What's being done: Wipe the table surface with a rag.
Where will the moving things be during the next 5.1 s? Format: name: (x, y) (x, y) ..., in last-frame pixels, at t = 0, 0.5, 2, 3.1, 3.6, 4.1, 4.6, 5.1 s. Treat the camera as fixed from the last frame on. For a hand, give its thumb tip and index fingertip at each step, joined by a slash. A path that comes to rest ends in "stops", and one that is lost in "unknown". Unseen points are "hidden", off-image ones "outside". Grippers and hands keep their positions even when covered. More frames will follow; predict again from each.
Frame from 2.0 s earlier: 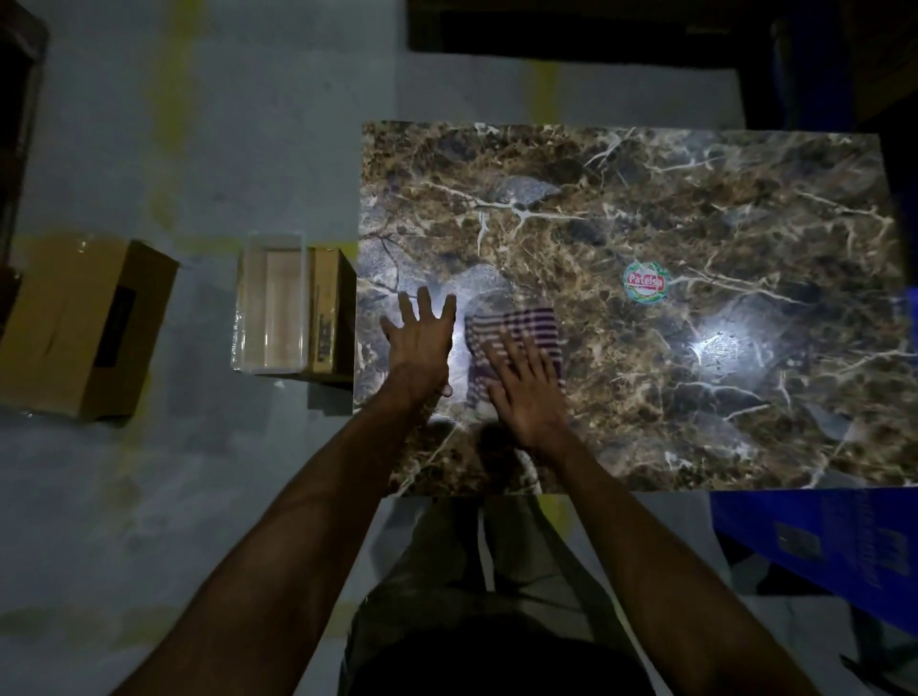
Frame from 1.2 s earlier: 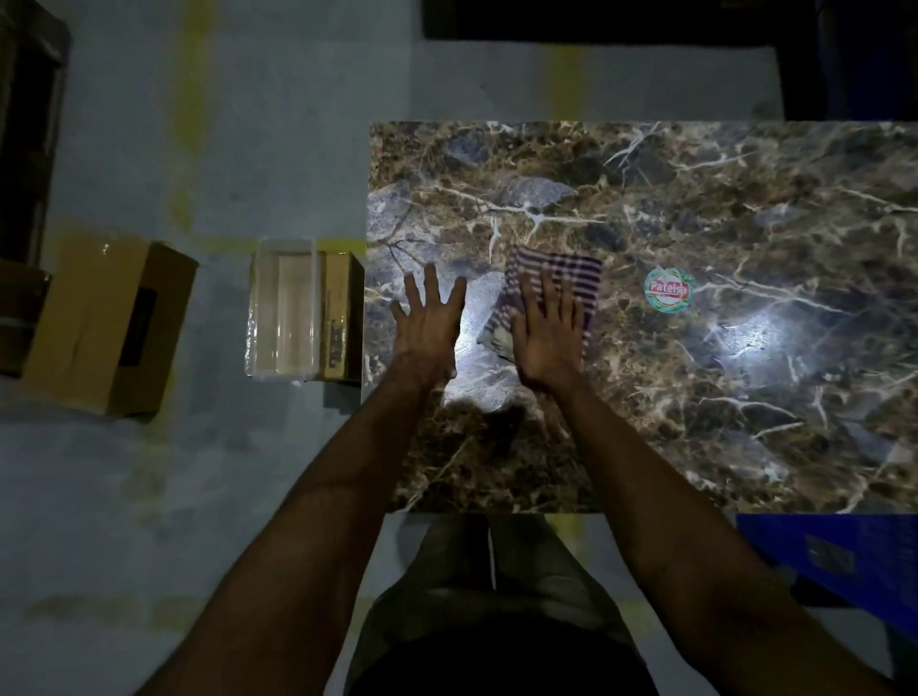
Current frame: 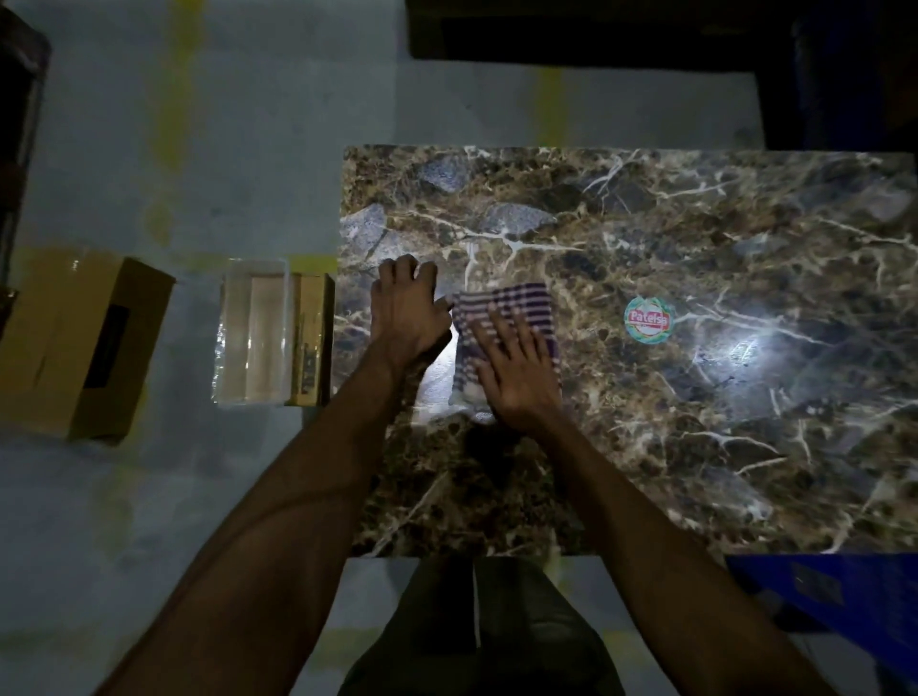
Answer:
purple and white checked rag: (505, 342) (503, 321) (509, 290) (537, 233) (521, 227) (520, 207) (494, 198) (433, 195)
left hand: (445, 303)/(429, 280) (438, 293)/(433, 260) (434, 256)/(425, 221) (427, 243)/(429, 225) (428, 236)/(425, 195) (426, 233)/(396, 196) (402, 222)/(396, 197) (374, 223)/(355, 190)
right hand: (481, 359)/(482, 319) (480, 340)/(478, 300) (483, 308)/(494, 264) (511, 246)/(523, 209) (497, 246)/(503, 205) (496, 224)/(502, 185) (474, 212)/(475, 177) (417, 215)/(409, 176)

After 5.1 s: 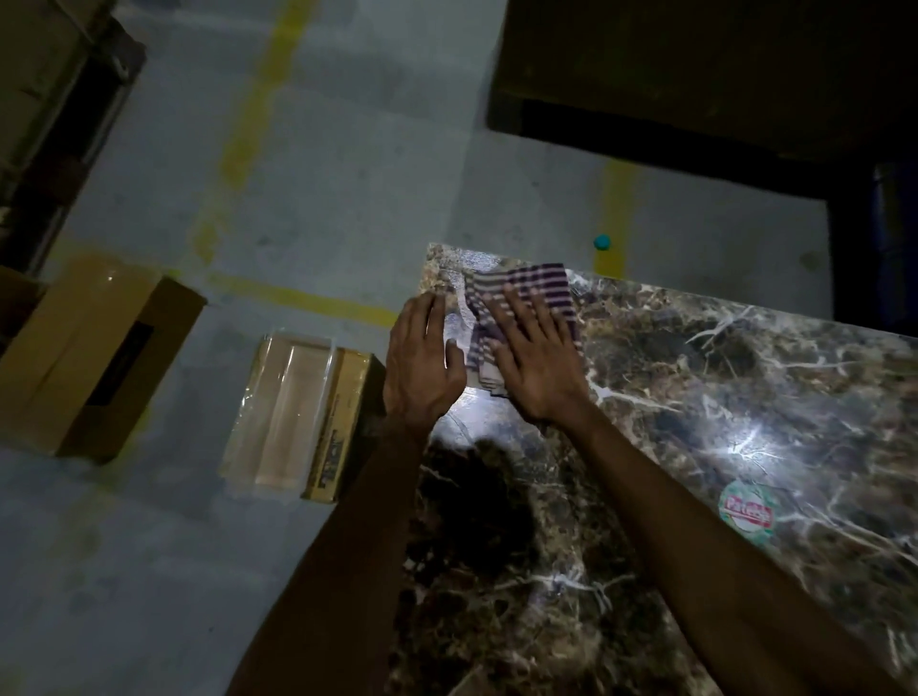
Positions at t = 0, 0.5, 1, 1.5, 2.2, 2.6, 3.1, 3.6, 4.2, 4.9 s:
purple and white checked rag: (522, 323) (528, 304) (592, 318) (625, 339) (627, 328) (657, 335) (629, 439) (591, 524) (601, 597) (610, 585)
left hand: (449, 341)/(435, 299) (458, 339)/(452, 298) (489, 353)/(487, 303) (521, 337)/(503, 313) (537, 335)/(535, 298) (541, 346)/(541, 312) (524, 472)/(524, 432) (504, 576)/(506, 526) (507, 574)/(506, 524) (497, 582)/(504, 551)
right hand: (500, 342)/(499, 297) (504, 323)/(507, 280) (561, 328)/(572, 287) (596, 346)/(607, 306) (598, 340)/(610, 299) (621, 340)/(635, 305) (590, 451)/(606, 407) (557, 544)/(571, 494) (572, 619)/(579, 563) (567, 596)/(584, 540)

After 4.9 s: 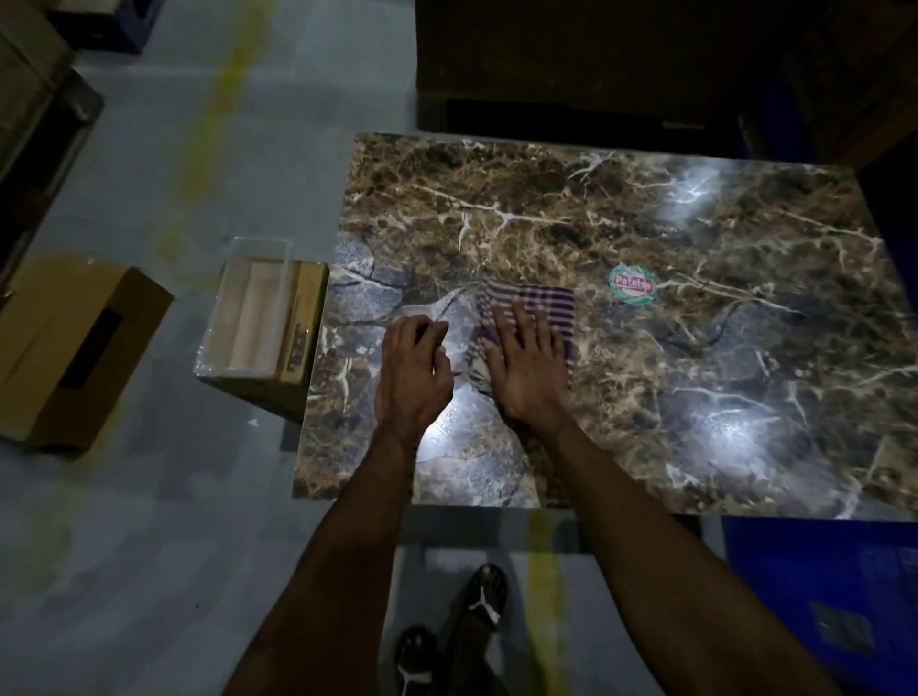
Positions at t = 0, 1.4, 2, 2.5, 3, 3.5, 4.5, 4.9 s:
purple and white checked rag: (526, 334) (492, 401) (491, 425) (519, 430) (539, 430) (553, 431) (568, 440) (562, 421)
left hand: (436, 350)/(440, 330) (404, 416)/(410, 380) (421, 415)/(430, 386) (433, 420)/(440, 393) (473, 420)/(464, 384) (489, 421)/(472, 384) stops
right hand: (493, 346)/(502, 309) (459, 413)/(471, 370) (463, 442)/(469, 397) (492, 448)/(494, 403) (513, 453)/(510, 407) (531, 453)/(524, 407) (549, 463)/(539, 417) (538, 441)/(534, 395)

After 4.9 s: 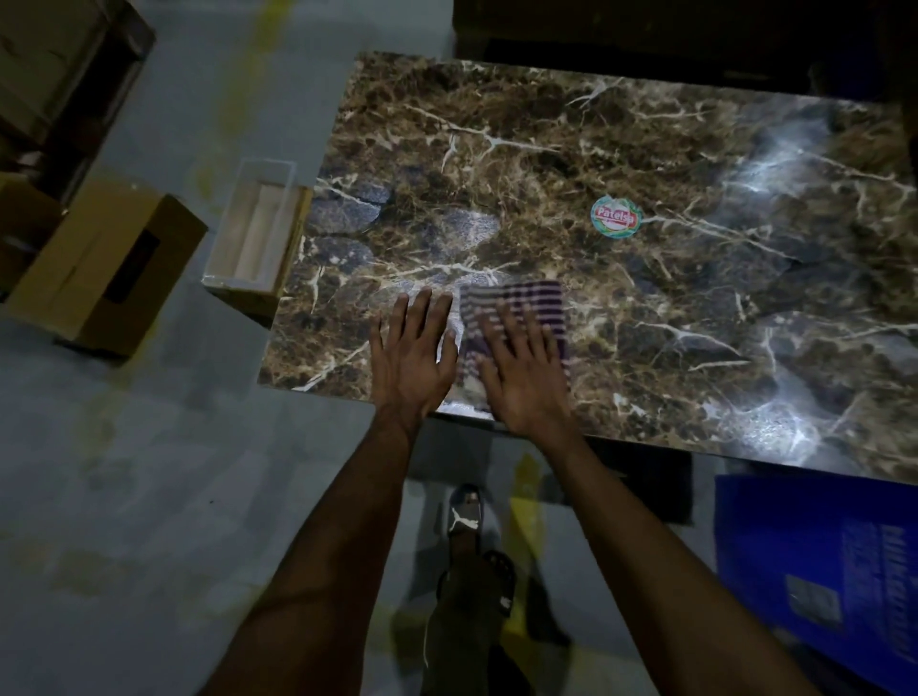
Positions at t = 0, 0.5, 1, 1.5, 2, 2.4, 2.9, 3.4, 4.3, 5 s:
purple and white checked rag: (514, 340) (517, 345) (524, 360) (540, 370) (563, 376) (557, 359) (578, 369) (584, 364) (565, 336) (581, 293)
left hand: (446, 334)/(439, 299) (446, 333)/(444, 299) (445, 333)/(445, 299) (451, 336)/(445, 298) (456, 339)/(450, 303) (477, 335)/(451, 302) (498, 333)/(479, 300) stops
right hand: (487, 356)/(491, 313) (492, 364)/(493, 320) (501, 382)/(502, 336) (516, 395)/(515, 351) (540, 402)/(540, 356) (537, 384)/(533, 337) (559, 398)/(554, 351) (568, 387)/(561, 341) (545, 362)/(539, 318) (555, 304)/(557, 263)

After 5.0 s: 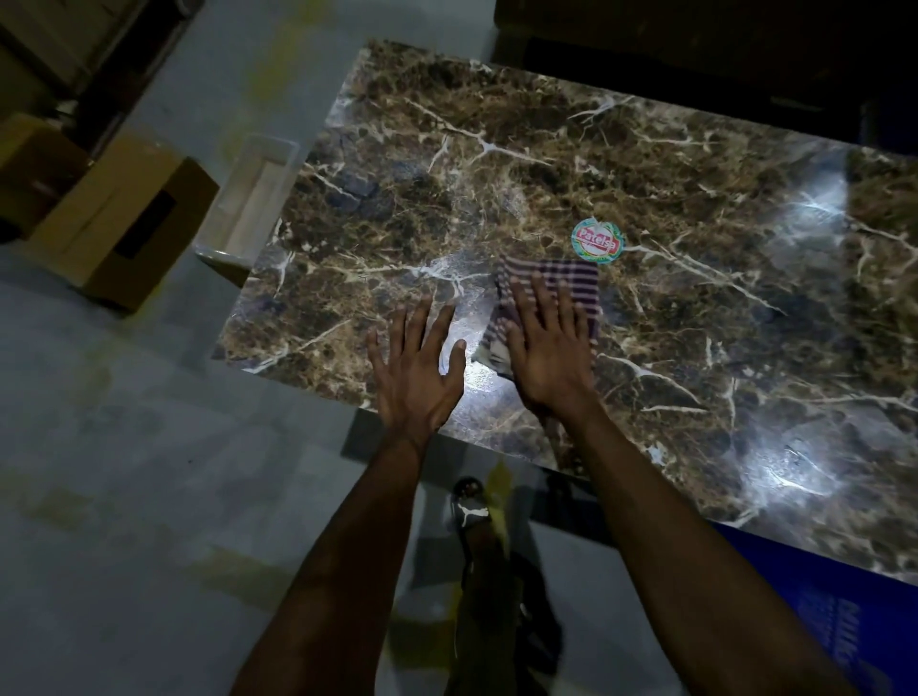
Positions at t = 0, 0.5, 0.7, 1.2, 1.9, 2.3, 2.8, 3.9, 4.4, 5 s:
purple and white checked rag: (544, 316) (541, 295) (520, 327) (534, 301) (573, 219) (588, 218) (593, 204) (593, 161) (594, 145) (583, 164)
left hand: (458, 344)/(444, 305) (457, 343)/(443, 305) (456, 342)/(442, 305) (451, 307)/(444, 302) (487, 216)/(485, 209) (489, 220)/(498, 191) (501, 195)/(495, 181) (515, 161)/(508, 149) (516, 163)/(515, 136) (518, 139)/(517, 143)
right hand: (515, 323)/(524, 282) (513, 305)/(523, 268) (498, 345)/(498, 302) (512, 320)/(511, 278) (542, 224)/(555, 191) (559, 223)/(571, 190) (561, 209)/(576, 181) (562, 166)/(579, 137) (561, 149)/(578, 124) (558, 176)/(565, 144)

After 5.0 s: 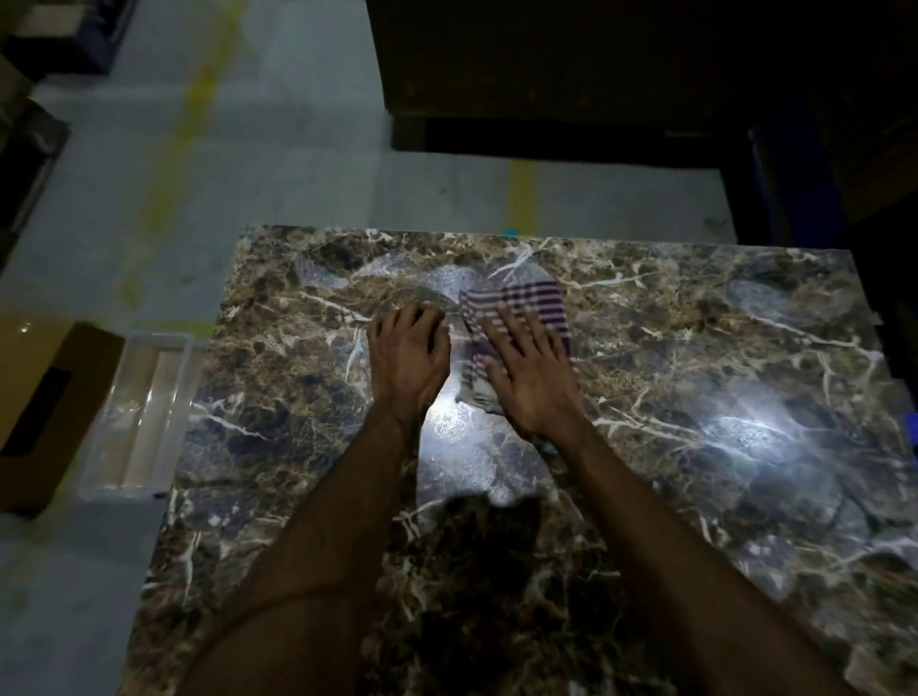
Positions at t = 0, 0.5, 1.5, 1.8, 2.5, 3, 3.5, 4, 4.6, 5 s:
purple and white checked rag: (516, 340) (528, 330) (519, 284) (510, 255) (573, 301) (604, 297) (620, 323) (636, 369) (628, 407) (629, 519)
left hand: (438, 324)/(438, 323) (445, 317)/(435, 283) (443, 299)/(439, 267) (444, 300)/(440, 268) (476, 314)/(473, 283) (497, 317)/(492, 282) (499, 317)/(494, 289) (495, 365)/(492, 333) (506, 476)/(496, 434) (502, 554)/(494, 506)
right hand: (492, 360)/(491, 318) (504, 348)/(502, 306) (494, 303)/(492, 265) (480, 268)/(489, 233) (549, 316)/(547, 279) (578, 314)/(577, 276) (592, 340)/(589, 300) (607, 389)/(605, 345) (600, 425)/(604, 381) (596, 539)/(598, 483)

